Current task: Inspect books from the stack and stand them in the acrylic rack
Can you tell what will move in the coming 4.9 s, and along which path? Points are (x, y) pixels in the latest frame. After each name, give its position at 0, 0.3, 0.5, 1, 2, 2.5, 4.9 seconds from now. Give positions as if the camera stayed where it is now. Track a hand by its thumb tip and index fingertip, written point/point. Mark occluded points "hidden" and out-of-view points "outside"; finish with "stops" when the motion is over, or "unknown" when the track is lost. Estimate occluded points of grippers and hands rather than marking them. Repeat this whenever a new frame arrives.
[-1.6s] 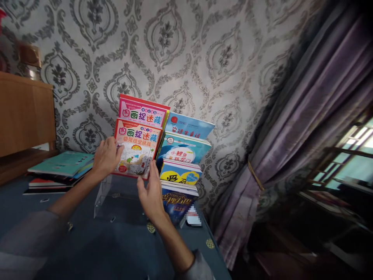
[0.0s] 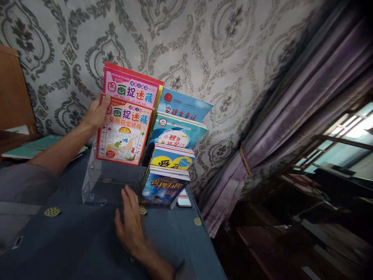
teal Journey to the West paperback: (35, 147) (35, 147) (35, 147) (35, 147) (35, 147) (35, 147) outside
right hand: (121, 212)/(122, 189) (121, 212)/(121, 188) (121, 211)/(122, 189) (122, 212)/(121, 189) (123, 210)/(121, 189) (122, 209)/(120, 189) (108, 251)/(104, 226)

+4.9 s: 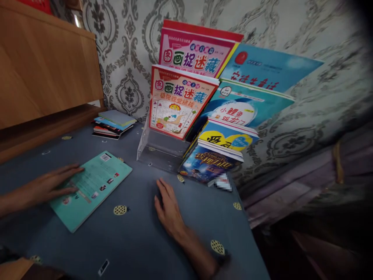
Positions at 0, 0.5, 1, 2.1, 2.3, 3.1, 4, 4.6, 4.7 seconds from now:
teal Journey to the West paperback: (90, 187) (131, 219) (141, 225) (141, 224) (142, 223) (145, 208) (146, 206) (130, 192) (128, 189)
left hand: (73, 188)/(86, 175) (126, 206)/(126, 196) (147, 195)/(149, 181) (174, 204)/(181, 194) (174, 205)/(182, 196) (153, 269)/(172, 246) (161, 261)/(172, 251) (133, 230)/(130, 231) (126, 218)/(128, 213)
right hand: (158, 197)/(155, 179) (162, 199)/(161, 184) (175, 205)/(172, 194) (183, 204)/(184, 185) (183, 204)/(180, 186) (180, 204)/(175, 190) (170, 210)/(168, 197) (165, 207)/(164, 196) (161, 213)/(160, 201)

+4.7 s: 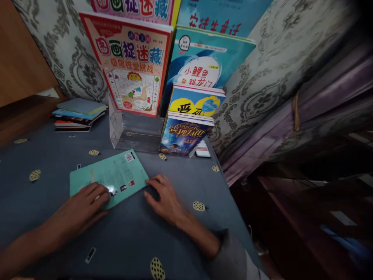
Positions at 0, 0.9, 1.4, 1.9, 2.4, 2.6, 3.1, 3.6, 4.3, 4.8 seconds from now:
teal Journey to the West paperback: (108, 180) (106, 173) (104, 173) (104, 174) (112, 169) (114, 169) (112, 167) (112, 168) (113, 169) (97, 198)
left hand: (107, 207)/(111, 202) (123, 189)/(127, 179) (125, 194)/(128, 181) (100, 165)/(103, 154) (113, 152)/(112, 144) (116, 161)/(117, 154) (132, 193)/(138, 175) (131, 190)/(135, 179) (114, 164)/(115, 152) (87, 185)/(91, 173)
right hand: (144, 193)/(142, 183) (145, 193)/(138, 180) (140, 200)/(129, 190) (135, 208)/(128, 196) (140, 202)/(130, 192) (142, 194)/(133, 187) (144, 163)/(138, 156) (146, 179)/(135, 174) (137, 197)/(133, 194) (144, 192)/(138, 193)

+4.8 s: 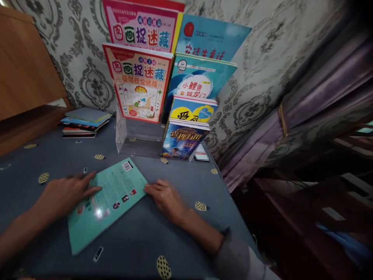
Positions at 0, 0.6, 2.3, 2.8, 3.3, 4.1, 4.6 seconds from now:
teal Journey to the West paperback: (104, 199) (114, 189) (121, 183) stops
left hand: (94, 186)/(97, 176) (101, 176)/(103, 168) (120, 192)/(127, 178) (139, 159)/(144, 156) (140, 157)/(144, 154) (140, 158)/(141, 155) (147, 165)/(146, 154)
right hand: (148, 193)/(143, 194) (145, 165)/(137, 165) (151, 163)/(144, 157) (153, 162)/(146, 153) (151, 161)/(147, 150) stops

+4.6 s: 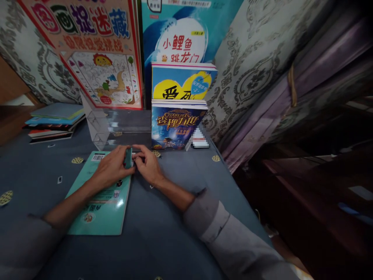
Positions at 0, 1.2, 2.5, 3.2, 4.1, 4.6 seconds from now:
left hand: (133, 163)/(132, 150) (134, 163)/(134, 153) (106, 231)/(120, 212) (104, 231)/(119, 213) (116, 185)/(123, 170) (119, 168)/(124, 157)
right hand: (136, 159)/(129, 147) (137, 160)/(130, 149) (122, 218)/(110, 219) (116, 228)/(114, 227) (117, 232)/(114, 229) (123, 182)/(120, 170)

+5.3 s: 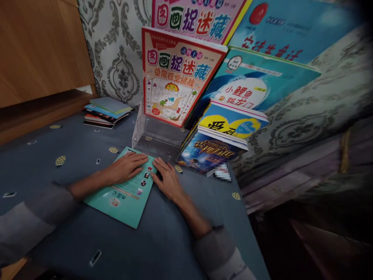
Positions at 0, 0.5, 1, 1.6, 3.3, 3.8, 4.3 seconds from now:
teal Journey to the West paperback: (124, 185) (124, 184) (123, 182) (119, 214) (152, 193) (155, 181) (153, 181)
left hand: (142, 168)/(148, 160) (126, 164)/(133, 155) (125, 164)/(131, 154) (122, 189)/(130, 173) (134, 152)/(149, 163) unknown
right hand: (150, 173)/(149, 162) (144, 180)/(148, 163) (125, 225)/(133, 186) outside/(124, 245) (160, 192)/(172, 168) (164, 189)/(187, 173) (168, 198)/(189, 177)

